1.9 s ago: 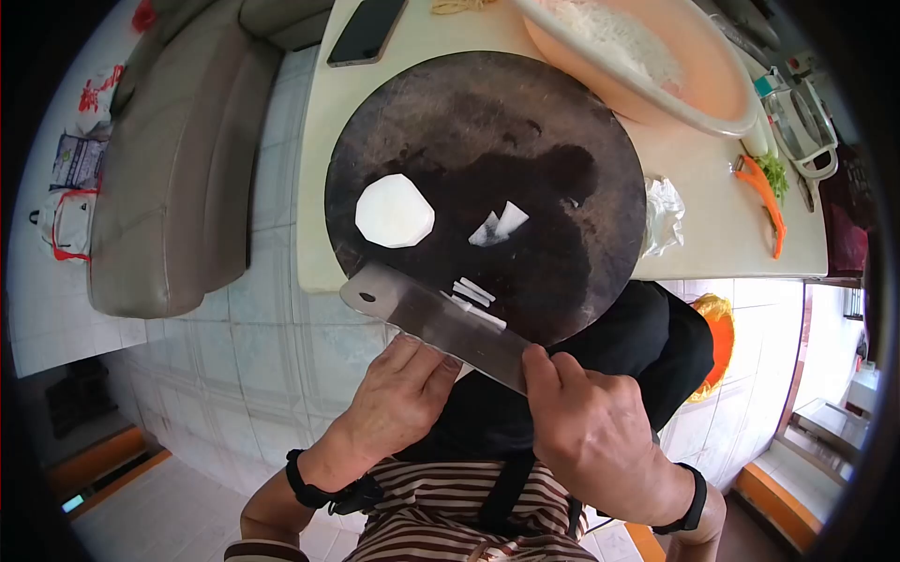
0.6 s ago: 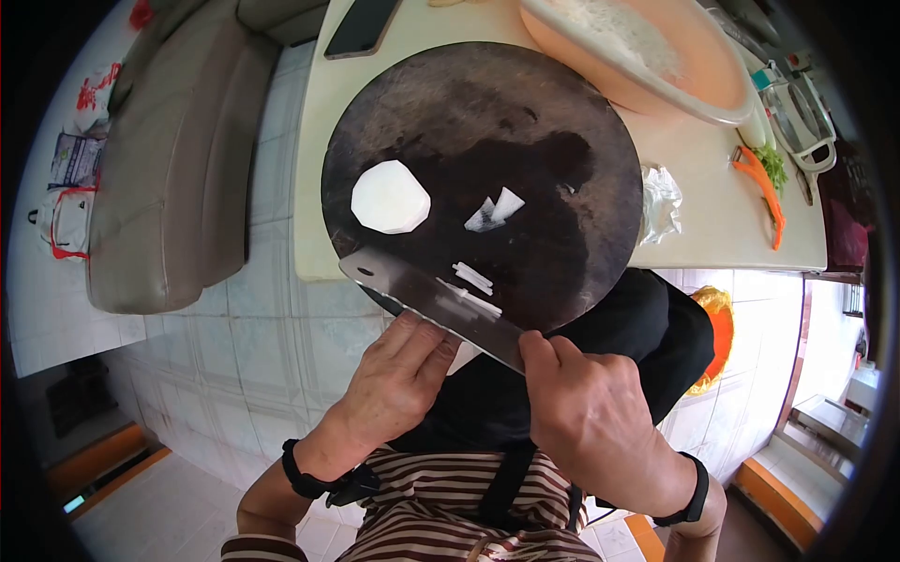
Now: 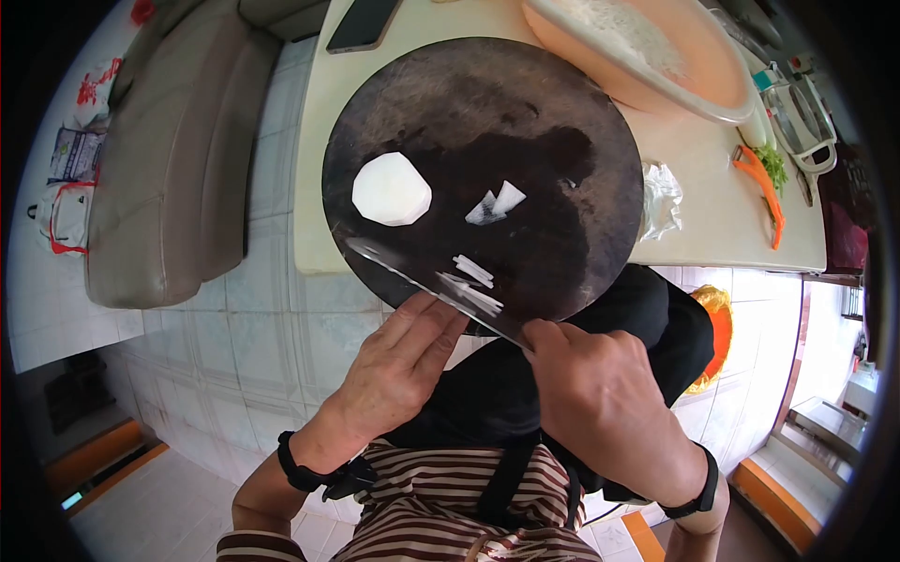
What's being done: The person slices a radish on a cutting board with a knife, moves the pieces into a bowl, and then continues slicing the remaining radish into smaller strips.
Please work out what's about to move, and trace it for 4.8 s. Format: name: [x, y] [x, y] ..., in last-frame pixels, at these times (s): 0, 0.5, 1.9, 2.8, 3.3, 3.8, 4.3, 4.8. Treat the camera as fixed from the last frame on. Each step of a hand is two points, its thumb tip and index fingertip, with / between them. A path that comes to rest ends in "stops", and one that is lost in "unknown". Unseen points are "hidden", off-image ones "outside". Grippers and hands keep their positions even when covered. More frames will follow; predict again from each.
steel cleaver with black handle: [442, 289] [450, 290] [581, 244] [448, 301] [434, 333] [424, 328] [417, 323] [419, 296]
thin translucent radish slice: [484, 209] [484, 209] [489, 214] [427, 311] hidden hidden hidden [427, 313]
left hand: [442, 347]/[461, 312] [438, 346]/[460, 311] [476, 223]/[496, 199] [396, 335]/[416, 310] [405, 351]/[404, 337] [402, 348]/[403, 334] [399, 350]/[404, 333] [402, 344]/[415, 319]
right hand: [554, 371]/[553, 360] [563, 374]/[561, 361] [616, 348]/[617, 339] [539, 388]/[538, 368] [530, 408]/[519, 375] [517, 405]/[510, 374] [508, 405]/[505, 381] [515, 385]/[512, 355]

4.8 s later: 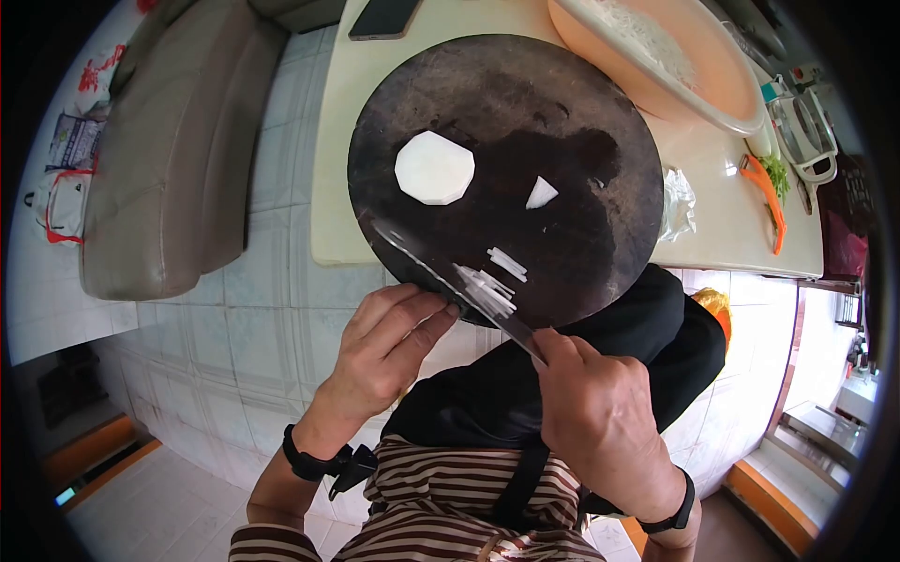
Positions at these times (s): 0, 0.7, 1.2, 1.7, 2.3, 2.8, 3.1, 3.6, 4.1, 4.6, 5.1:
steel cleaver with black handle: [456, 288] [470, 303] [465, 317] [458, 302] [450, 301] [595, 249] [618, 238] [529, 288] [514, 277] [503, 321] [463, 312]
triangular radish slice: [541, 192] [541, 192] [541, 192] [541, 192] [541, 192] [541, 192] [551, 184] [419, 216] [431, 271] hidden hidden
left hand: [431, 338]/[448, 312] [443, 325]/[453, 305] [443, 335]/[446, 318] [441, 334]/[445, 318] [442, 343]/[449, 324] [519, 247]/[536, 228] [535, 216]/[558, 184] [410, 246]/[422, 222] [419, 294]/[424, 276] [468, 340]/[477, 323] [465, 349]/[474, 335]
right hand: [550, 378]/[549, 348] [555, 386]/[552, 361] [559, 396]/[550, 367] [544, 386]/[543, 358] [541, 384]/[539, 346] [633, 362]/[634, 349] [656, 342]/[652, 341] [612, 377]/[613, 354] [604, 361]/[604, 341] [602, 386]/[596, 347] [574, 371]/[569, 325]

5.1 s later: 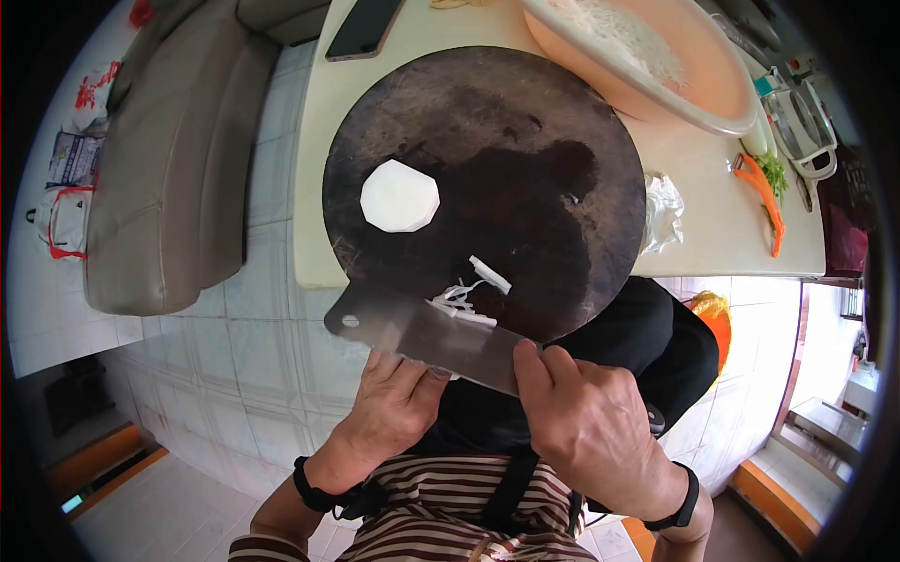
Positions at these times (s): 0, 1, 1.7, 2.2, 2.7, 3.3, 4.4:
steel cleaver with black handle: [430, 337] [434, 340] [424, 326] [436, 317] [443, 296] [511, 283] [550, 347]
bunch of thin radish strips: [467, 294] [467, 294] [467, 294] [467, 294] [467, 294] hidden [438, 311]
left hand: [440, 369]/[447, 356] [439, 372]/[446, 356] [442, 370]/[450, 347] [442, 370]/[453, 343] [436, 368]/[455, 340] [392, 269]/[475, 238] [404, 333]/[420, 293]
right hand: [543, 394]/[536, 350] [544, 410]/[527, 362] [522, 400]/[515, 368] [526, 408]/[528, 394] [533, 386]/[532, 380] [541, 353]/[527, 380] [586, 404]/[581, 424]

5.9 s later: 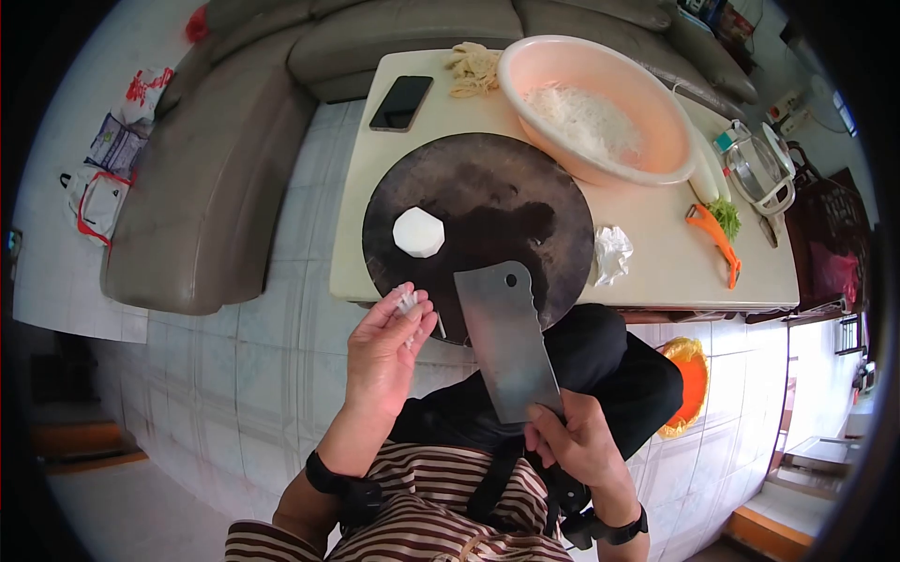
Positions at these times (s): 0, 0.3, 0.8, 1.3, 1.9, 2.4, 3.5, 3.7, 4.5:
steel cleaver with black handle: [508, 346] [496, 364] [470, 385] [587, 323] [703, 370] [698, 361] [736, 269] [745, 223] [636, 106]
bunch of thin radish strips: [408, 308] [403, 353] [411, 352] [355, 275] [560, 83] [575, 123] hidden hidden hidden
left hand: [414, 309]/[409, 285] [407, 353]/[402, 333] [410, 343]/[409, 331] [358, 264]/[359, 243] [593, 83]/[584, 79] [599, 131]/[596, 122] [474, 265]/[480, 241] [474, 278]/[477, 253] [482, 273]/[481, 247]
right hand: [530, 410]/[528, 431] [524, 420]/[526, 437] [502, 439]/[508, 454] [602, 403]/[603, 420] [684, 408]/[678, 414] [688, 395]/[681, 411] [734, 358]/[734, 353] [789, 275]/[793, 270] [673, 126]/[676, 130]

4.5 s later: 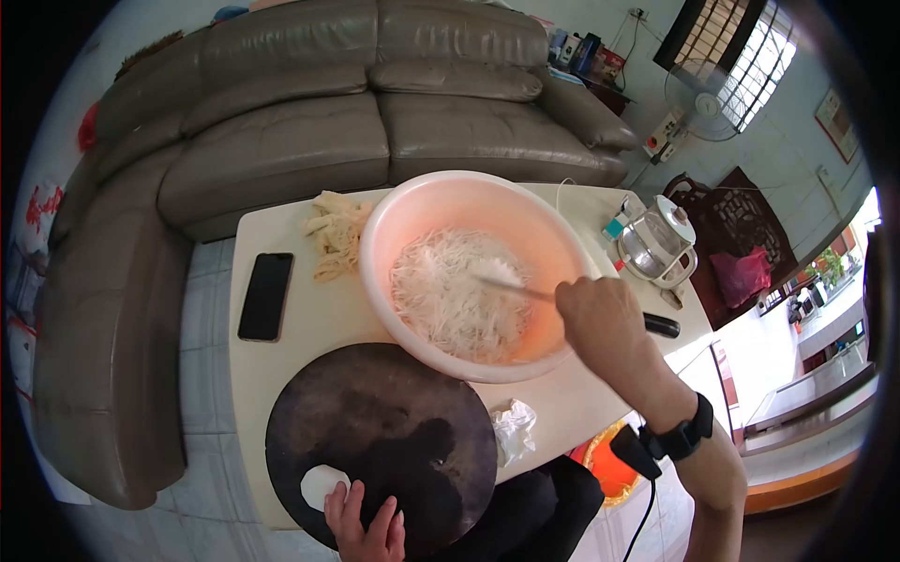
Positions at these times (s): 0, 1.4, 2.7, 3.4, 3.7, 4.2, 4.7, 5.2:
steel cleaver with black handle: [527, 292] [491, 257] [570, 319] [457, 506] [457, 548] outside [533, 555] [593, 503]
left hand: [399, 513]/[392, 498] [397, 511]/[390, 496] [392, 522]/[386, 508] [388, 527]/[384, 515] [381, 530]/[375, 520] outside/[401, 529] [438, 496]/[439, 478] [490, 379]/[490, 361]
right hand: [572, 310]/[576, 313] [529, 283]/[529, 282] [612, 337]/[621, 342] [514, 557]/[514, 537] outside outside outside [595, 534]/[586, 547]

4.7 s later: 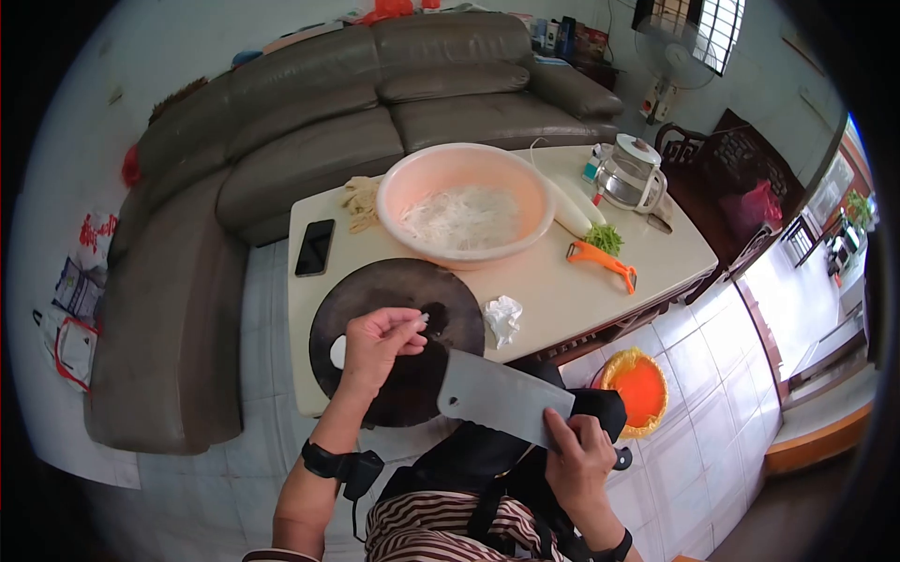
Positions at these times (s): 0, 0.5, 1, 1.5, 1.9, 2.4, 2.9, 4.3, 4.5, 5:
steel cleaver with black handle: [506, 400] [580, 381] [581, 381] [575, 379] [573, 379] [512, 391] [455, 405] [444, 391] [433, 380] [417, 395]
round peeled radish chunk: [342, 351] [342, 351] [342, 351] [342, 351] [342, 351] [342, 351] [353, 354] [386, 388] stops
left hand: [415, 321]/[419, 313] [447, 239]/[448, 231] [453, 239]/[447, 240] [458, 256]/[448, 250] [426, 271]/[425, 264] [351, 363]/[351, 354] [366, 366]/[346, 331] [403, 405]/[378, 368] [396, 404]/[389, 376] [381, 413]/[384, 401]
right hand: [559, 444]/[550, 414] [586, 413]/[580, 430] [587, 413]/[582, 428] [583, 414]/[575, 424] [582, 415]/[575, 426] [532, 431]/[526, 438] [481, 446]/[471, 447] [471, 436]/[468, 436] [473, 419]/[467, 398] [478, 432]/[459, 392]

